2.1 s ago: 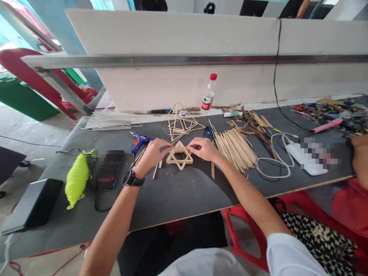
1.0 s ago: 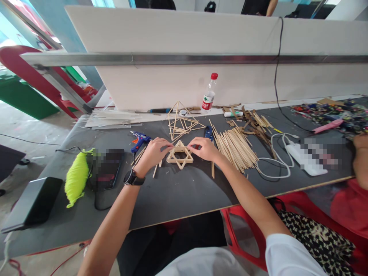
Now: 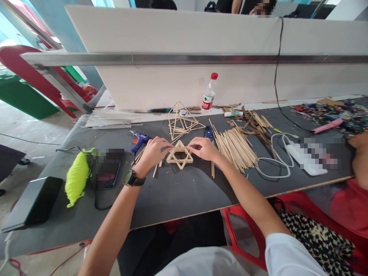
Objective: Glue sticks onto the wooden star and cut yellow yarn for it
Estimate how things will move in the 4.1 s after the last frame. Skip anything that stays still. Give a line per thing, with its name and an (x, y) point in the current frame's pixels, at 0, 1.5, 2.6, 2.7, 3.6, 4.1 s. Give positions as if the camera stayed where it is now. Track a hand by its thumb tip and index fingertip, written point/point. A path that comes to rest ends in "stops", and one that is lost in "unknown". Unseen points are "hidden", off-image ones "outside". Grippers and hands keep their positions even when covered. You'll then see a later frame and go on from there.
short wooden stick: (155, 170) (155, 170) (155, 170) (155, 155) (179, 146) (177, 152)
left hand: (172, 147)/(173, 149) (152, 165)/(151, 170) (156, 163)/(156, 168) (154, 161)/(155, 167) (175, 149)/(177, 150) (176, 153)/(179, 154)

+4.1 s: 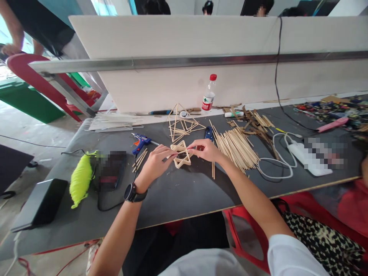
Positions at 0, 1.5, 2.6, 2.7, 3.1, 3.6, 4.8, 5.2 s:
short wooden stick: (177, 153) (179, 153) (167, 154) (168, 154) (168, 154) (185, 156) stops
left hand: (176, 154)/(179, 155) (177, 155)/(178, 155) (171, 152)/(175, 152) (171, 152)/(175, 152) (172, 154)/(175, 154) (180, 160)/(183, 163) stops
right hand: (187, 151)/(187, 151) (188, 150)/(188, 151) (184, 161)/(186, 163) (184, 162)/(186, 162) (185, 160)/(187, 161) (191, 150)/(191, 151) stops

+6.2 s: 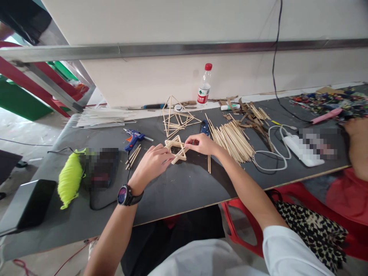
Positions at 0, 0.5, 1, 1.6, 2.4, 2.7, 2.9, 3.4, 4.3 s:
left hand: (172, 157)/(175, 159) (171, 156)/(174, 158) (173, 157)/(173, 160) (172, 156)/(176, 159) (150, 157)/(149, 159) (155, 158)/(157, 150) (159, 155)/(161, 150) (170, 157)/(169, 157) (172, 159)/(164, 150)
right hand: (185, 146)/(185, 147) (185, 145)/(185, 146) (185, 145)/(186, 146) (184, 146)/(185, 147) (182, 160)/(184, 145) (185, 153)/(183, 138) (187, 149)/(185, 134) (189, 146)/(186, 142) (188, 143)/(186, 141)

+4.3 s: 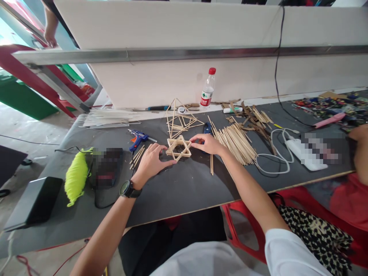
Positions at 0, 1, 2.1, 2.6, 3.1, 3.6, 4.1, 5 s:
blue hot glue gun: (139, 139) (139, 139) (134, 135) (126, 130) (139, 147) (151, 164) (154, 161) (154, 161)
left hand: (175, 160)/(167, 151) (162, 161)/(156, 161) (135, 140)/(131, 139) (131, 140)/(131, 140) unknown
right hand: (191, 145)/(189, 143) (195, 140)/(189, 140) (199, 137)/(194, 138) (198, 139)/(192, 140) (192, 145)/(186, 140) (188, 147)/(187, 144) stops

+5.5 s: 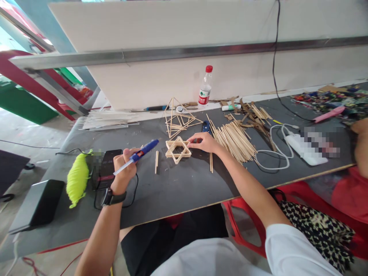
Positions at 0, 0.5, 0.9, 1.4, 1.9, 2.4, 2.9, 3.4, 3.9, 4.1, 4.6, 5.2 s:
blue hot glue gun: (143, 153) (131, 135) (131, 133) (130, 136) stops
short wooden stick: (156, 162) (156, 162) (156, 162) (156, 162) (165, 152) (175, 141) (176, 145) (177, 146) (177, 150) stops
left hand: (128, 148)/(139, 149) (132, 143)/(129, 139) (132, 142)/(130, 139) (158, 156)/(155, 152) (156, 153)/(155, 155) (167, 145)/(169, 144) (173, 148)/(176, 148) (173, 148)/(174, 148) (169, 151)/(169, 153) stops
right hand: (188, 146)/(187, 143) (187, 146)/(187, 143) (187, 146)/(186, 143) (187, 146)/(187, 143) (190, 138)/(188, 141) (185, 142)/(183, 140) (182, 147)/(182, 147) (184, 147)/(184, 148) (185, 149)/(184, 150) (184, 150)/(185, 151) (186, 150)/(187, 152) (187, 151)/(188, 153)

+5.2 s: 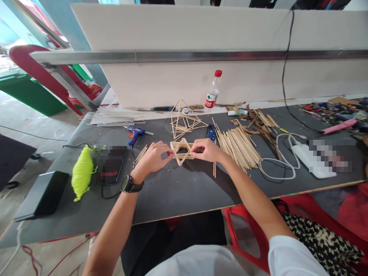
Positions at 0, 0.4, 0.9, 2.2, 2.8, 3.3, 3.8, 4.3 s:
left hand: (174, 154)/(173, 156) (173, 154)/(173, 156) (173, 153)/(172, 157) (174, 152)/(177, 149) (174, 153)/(177, 146) stops
right hand: (191, 153)/(191, 155) (190, 155)/(190, 155) (190, 154)/(191, 156) (188, 153)/(189, 150) stops

